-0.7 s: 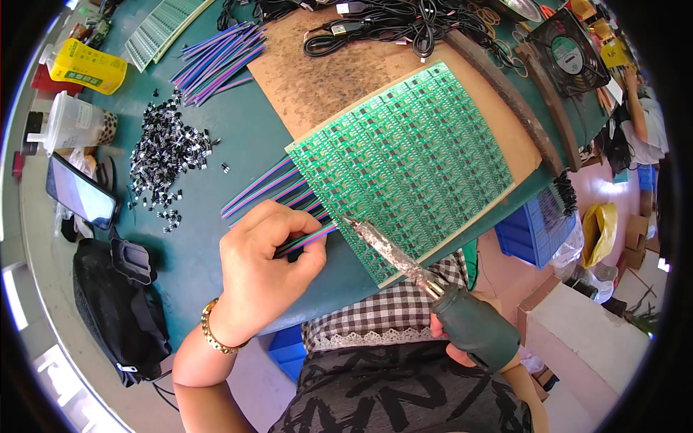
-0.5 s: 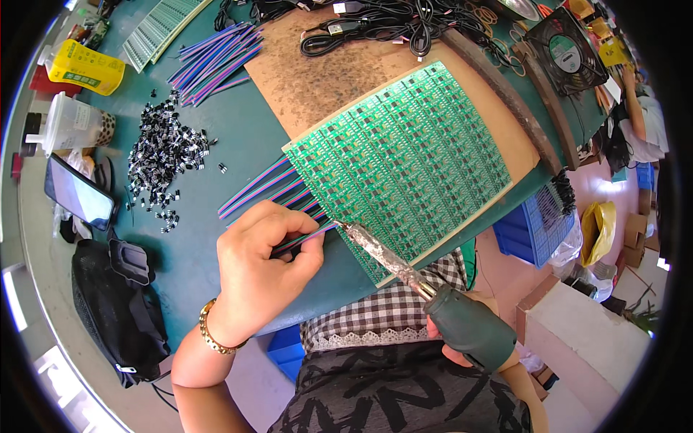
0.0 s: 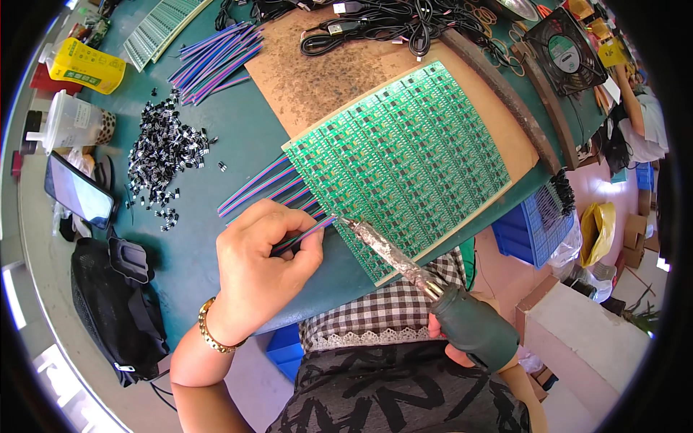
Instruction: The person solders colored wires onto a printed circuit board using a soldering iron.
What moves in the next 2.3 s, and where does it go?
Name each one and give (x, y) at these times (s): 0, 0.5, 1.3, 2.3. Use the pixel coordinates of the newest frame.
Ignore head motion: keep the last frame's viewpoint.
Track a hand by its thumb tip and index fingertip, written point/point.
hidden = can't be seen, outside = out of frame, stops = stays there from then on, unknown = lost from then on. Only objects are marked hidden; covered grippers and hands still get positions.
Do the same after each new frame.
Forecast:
soldering iron with dark green handle: (442, 299) (448, 295) (453, 279) (450, 289)
left hand: (312, 230)/(309, 227) (312, 230)/(309, 227) (296, 241)/(300, 234) (312, 236)/(293, 255)
right hand: (438, 344)/(433, 320) (431, 342)/(434, 321) (439, 334)/(435, 293) (439, 337)/(436, 315)

